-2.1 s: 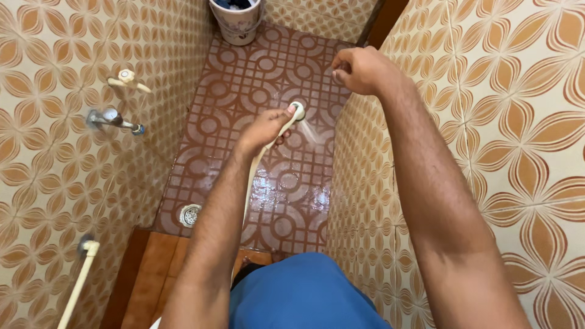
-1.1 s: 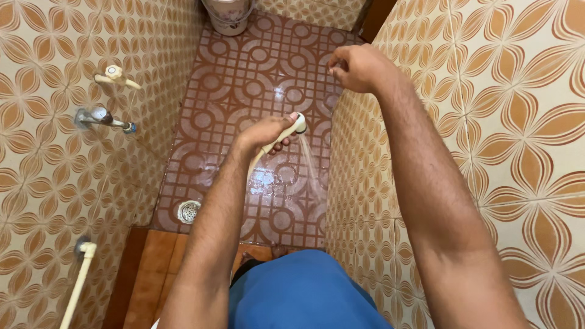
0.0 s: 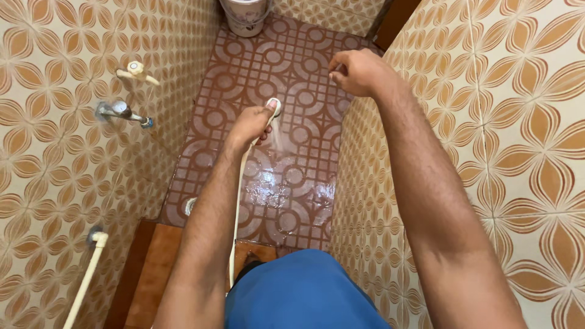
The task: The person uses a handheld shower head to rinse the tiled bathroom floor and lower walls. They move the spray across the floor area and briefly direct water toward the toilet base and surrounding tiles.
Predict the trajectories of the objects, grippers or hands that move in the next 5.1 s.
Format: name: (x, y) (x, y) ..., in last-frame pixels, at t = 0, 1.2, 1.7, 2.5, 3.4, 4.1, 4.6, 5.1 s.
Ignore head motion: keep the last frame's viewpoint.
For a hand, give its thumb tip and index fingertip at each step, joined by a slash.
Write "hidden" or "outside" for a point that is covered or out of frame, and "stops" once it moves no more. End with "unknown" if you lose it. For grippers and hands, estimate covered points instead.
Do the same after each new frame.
white handheld sprayer with hose: (271, 110) (243, 90) (240, 85) (229, 92) (200, 86) (195, 90) (185, 83) (180, 103)
left hand: (275, 103)/(272, 122) (247, 90)/(250, 104) (245, 84)/(247, 100) (236, 90)/(238, 108) (203, 90)/(211, 98) (198, 91)/(206, 105) (187, 89)/(196, 91) (185, 99)/(188, 122)
right hand: (333, 78)/(334, 71) (310, 72)/(311, 65) (284, 64)/(286, 55) (277, 65)/(278, 56) (258, 68)/(259, 60) (253, 66)/(251, 60) (247, 69)/(246, 60) (240, 71)/(237, 62)

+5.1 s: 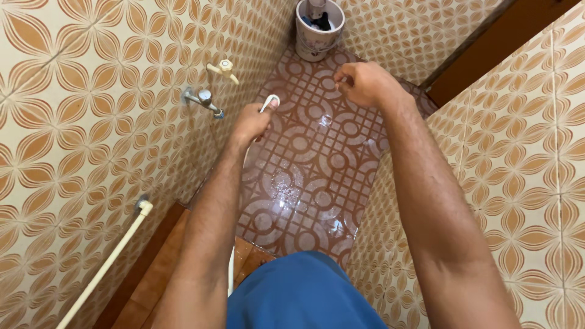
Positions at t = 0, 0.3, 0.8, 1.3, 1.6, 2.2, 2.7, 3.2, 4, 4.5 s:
white handheld sprayer with hose: (270, 103) (272, 84) (268, 87) (263, 99) (262, 104) (250, 115) (224, 124) (228, 133) (259, 140) (303, 143)
left hand: (276, 101)/(270, 121) (274, 91)/(277, 93) (270, 93)/(273, 94) (271, 100)/(264, 108) (268, 103)/(261, 121) (256, 114)/(248, 135) (232, 121)/(224, 134) (233, 126)/(222, 149) (262, 127)/(261, 146) (305, 130)/(304, 152)
right hand: (339, 88)/(337, 80) (339, 87)/(337, 78) (340, 92)/(338, 83) (341, 96)/(339, 88) (340, 99)/(337, 92) (332, 104)/(330, 96) (318, 106)/(316, 99) (313, 108)/(311, 102) (330, 110)/(329, 103) (365, 119)/(365, 112)

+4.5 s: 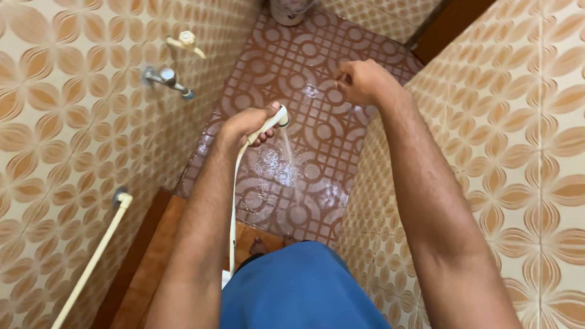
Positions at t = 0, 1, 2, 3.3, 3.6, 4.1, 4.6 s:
white handheld sprayer with hose: (276, 119) (305, 96) (299, 69) (223, 80) (217, 83) (226, 89) (209, 110)
left hand: (277, 104)/(279, 128) (302, 87)/(308, 105) (294, 72)/(303, 81) (224, 87)/(231, 93) (219, 90)/(226, 90) (229, 91)/(232, 94) (216, 106)/(213, 129)
right hand: (339, 86)/(339, 79) (368, 90)/(367, 85) (391, 76)/(390, 70) (311, 59)/(309, 49) (298, 49)/(294, 41) (300, 38)/(298, 31) (275, 58)/(270, 52)

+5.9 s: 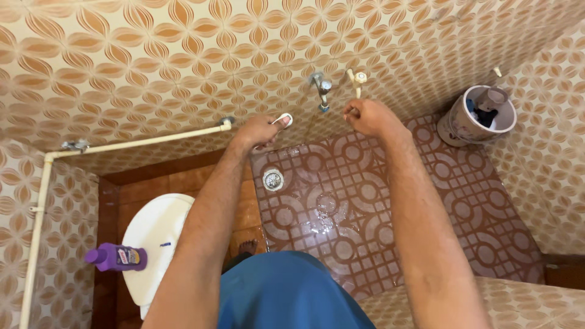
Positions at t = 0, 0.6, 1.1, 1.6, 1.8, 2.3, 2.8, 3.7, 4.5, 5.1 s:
white handheld sprayer with hose: (282, 121) (282, 114) (284, 123) (293, 143) (305, 148) (338, 166) (370, 198) (385, 195) (376, 210) (373, 223)
left hand: (288, 118)/(274, 136) (287, 110)/(272, 129) (290, 114)/(277, 135) (299, 131)/(291, 152) (310, 136)/(303, 155) (346, 155)/(336, 175) (378, 188)/(363, 206) (390, 184)/(380, 201) (385, 201)/(366, 215) (382, 214)/(367, 228)
right hand: (347, 119)/(348, 113) (335, 112)/(334, 104) (333, 119)/(332, 112) (343, 132)/(344, 127) (357, 138)/(359, 132) (414, 180)/(414, 174) (456, 248)/(460, 245) (469, 259)/(474, 258) (458, 271)/(461, 269) (451, 285)/(454, 282)

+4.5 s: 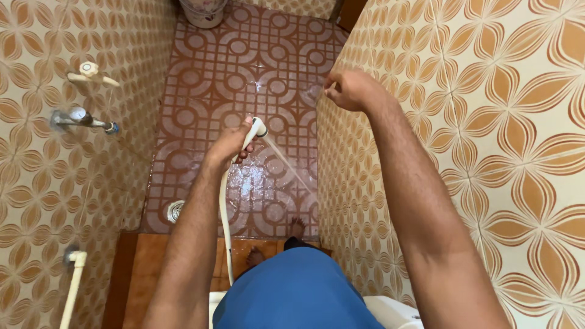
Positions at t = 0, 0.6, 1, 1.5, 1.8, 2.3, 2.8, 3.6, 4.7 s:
white handheld sprayer with hose: (255, 130) (266, 138) (269, 132) (277, 102) (279, 93) (282, 89) (284, 90) (274, 84) (273, 90)
left hand: (250, 117)/(256, 140) (261, 126)/(267, 145) (264, 121)/(273, 137) (272, 94)/(278, 113) (275, 87)/(284, 101) (278, 83)/(287, 93) (280, 84)/(288, 96) (271, 80)/(281, 91) (269, 84)/(279, 96)
right hand: (328, 92)/(327, 88) (335, 102)/(333, 99) (337, 97)/(336, 94) (333, 88)/(330, 85) (335, 83)/(336, 78) (344, 82)/(343, 77) (348, 84)/(348, 78) (347, 84)/(347, 79) (338, 79)/(337, 72)

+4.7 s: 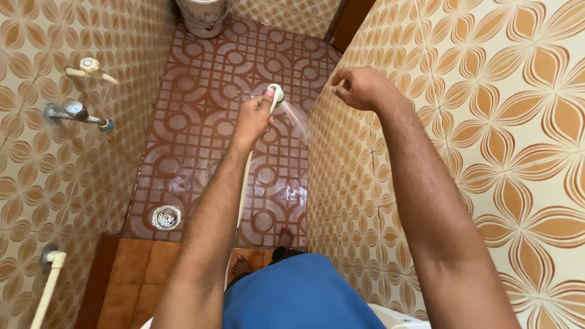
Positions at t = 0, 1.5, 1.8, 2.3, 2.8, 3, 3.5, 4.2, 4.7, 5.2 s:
white handheld sprayer with hose: (274, 96) (240, 102) (235, 95) (224, 91) (223, 97) (219, 91) (203, 79) (199, 89) (198, 87) (185, 99)
left hand: (272, 90)/(280, 103) (246, 98)/(246, 107) (239, 95)/(240, 104) (229, 91)/(229, 97) (227, 94)/(227, 115) (220, 89)/(225, 103) (208, 78)/(208, 85) (202, 85)/(203, 105) (201, 84)/(206, 102) (191, 93)/(195, 115)
right hand: (337, 90)/(336, 84) (310, 92)/(310, 86) (308, 90)/(307, 84) (302, 90)/(303, 85) (296, 87)/(295, 82) (285, 81)/(284, 75) (273, 59)/(270, 54) (265, 34)/(263, 30) stops

